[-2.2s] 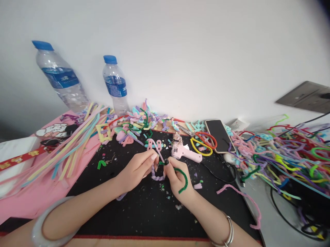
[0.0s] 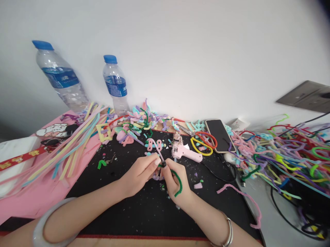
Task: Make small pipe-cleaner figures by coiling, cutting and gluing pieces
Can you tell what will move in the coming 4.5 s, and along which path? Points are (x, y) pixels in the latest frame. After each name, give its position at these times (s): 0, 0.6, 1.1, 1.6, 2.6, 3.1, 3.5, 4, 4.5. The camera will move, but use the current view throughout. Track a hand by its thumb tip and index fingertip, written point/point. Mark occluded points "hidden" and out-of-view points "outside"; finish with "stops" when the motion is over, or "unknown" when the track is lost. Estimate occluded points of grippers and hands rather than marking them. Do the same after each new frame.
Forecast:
dark green pipe cleaner: (178, 178) (177, 175) (178, 172) (177, 174) (171, 153) (169, 156) (174, 163) (173, 165) (173, 167)
left hand: (160, 159)/(155, 172) (159, 158)/(153, 170) (160, 160)/(155, 171) (158, 162)/(154, 173) (138, 135)/(144, 142) (156, 152)/(154, 164) (158, 155)/(151, 167) (160, 159)/(157, 167) (162, 163)/(153, 171)
right hand: (163, 166)/(167, 178) (164, 165)/(166, 178) (166, 164)/(168, 176) (164, 166)/(170, 177) (175, 155)/(172, 165) (170, 158)/(167, 166) (166, 161)/(165, 165) (167, 162)/(162, 164) (167, 163)/(162, 166)

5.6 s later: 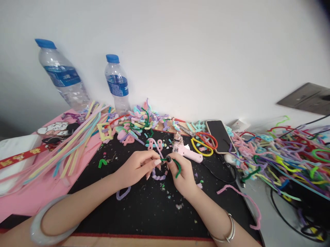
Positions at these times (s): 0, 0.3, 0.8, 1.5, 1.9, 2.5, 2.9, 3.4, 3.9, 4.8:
dark green pipe cleaner: (175, 162) (175, 162) (174, 165) (174, 163) (174, 165) (174, 163) (173, 166) (173, 167) (172, 170) (173, 170)
right hand: (169, 160)/(166, 163) (168, 160)/(166, 165) (167, 162)/(166, 169) (166, 160)/(165, 170) (166, 161)/(165, 173) (167, 160)/(166, 171) (166, 162)/(168, 174) (165, 162)/(165, 173) (165, 166)/(165, 175) (165, 164)/(167, 176)

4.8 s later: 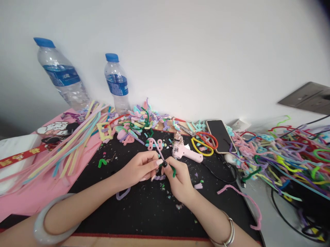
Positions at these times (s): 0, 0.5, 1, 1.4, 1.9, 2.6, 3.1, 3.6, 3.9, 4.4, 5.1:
dark green pipe cleaner: (173, 170) (169, 161) (174, 171) (169, 161) (174, 171) (171, 163) (172, 165) (173, 164) (172, 165) (172, 171) (172, 170)
left hand: (164, 163)/(156, 172) (158, 153)/(161, 161) (163, 172)/(156, 179) (163, 169)/(160, 165) (162, 169)/(155, 176) (162, 163)/(164, 166) (163, 168)/(159, 174) (165, 167)/(160, 174) (164, 162)/(159, 173) (167, 173)/(158, 179) (164, 167)/(161, 178)
right hand: (165, 164)/(166, 176) (169, 159)/(166, 167) (165, 165)/(171, 177) (171, 159)/(168, 167) (166, 165)/(172, 176) (169, 159)/(169, 168) (167, 161)/(170, 171) (167, 160)/(168, 170) (167, 160)/(167, 169) (164, 165)/(165, 177) (166, 164)/(165, 174)

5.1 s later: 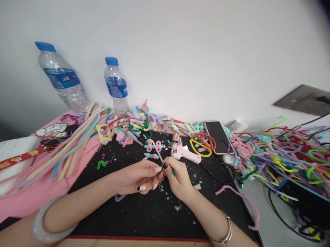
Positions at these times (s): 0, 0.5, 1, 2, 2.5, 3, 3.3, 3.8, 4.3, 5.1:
dark green pipe cleaner: (170, 171) (170, 165) (169, 163) (152, 139) (148, 135) (146, 131) (149, 133) (152, 137) (152, 137) hidden
red and yellow handled scissors: (197, 141) (197, 141) (197, 141) (197, 140) (187, 146) (170, 156) (170, 157) (169, 159) (169, 160) (188, 142)
left hand: (162, 168)/(159, 179) (163, 161)/(161, 169) (163, 163)/(162, 170) (149, 145)/(149, 150) (145, 141)/(146, 146) (140, 138)/(141, 141) (144, 141)/(145, 147) (147, 144)/(147, 151) (148, 144)/(149, 151) (149, 145)/(151, 148)
right hand: (165, 165)/(164, 175) (169, 160)/(168, 169) (168, 160)/(166, 165) (205, 148)/(202, 139) (186, 151)/(190, 148) (173, 164)/(176, 160) (171, 166)/(177, 164) (171, 167)/(178, 167) (169, 170)/(177, 169) (187, 148)/(191, 146)

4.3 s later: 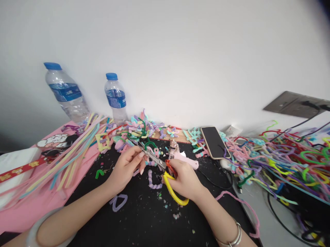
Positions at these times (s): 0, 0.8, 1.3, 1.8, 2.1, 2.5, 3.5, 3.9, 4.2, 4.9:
red and yellow handled scissors: (165, 167) (184, 148) (195, 141) (188, 142) stops
pink hot glue gun: (178, 155) (178, 155) (178, 155) (178, 155) (175, 157) (178, 152) (171, 159) stops
left hand: (145, 152)/(146, 159) (146, 152)/(148, 156) (142, 148)/(142, 149) (144, 152)/(143, 154) (143, 152)/(142, 155) (144, 151)/(143, 153) (148, 153)/(147, 157) stops
right hand: (167, 176)/(174, 175) (184, 153)/(188, 152) (201, 147)/(200, 139) (196, 148)/(191, 141) (184, 161)/(182, 148) (185, 160)/(182, 151) (173, 169)/(176, 169) stops

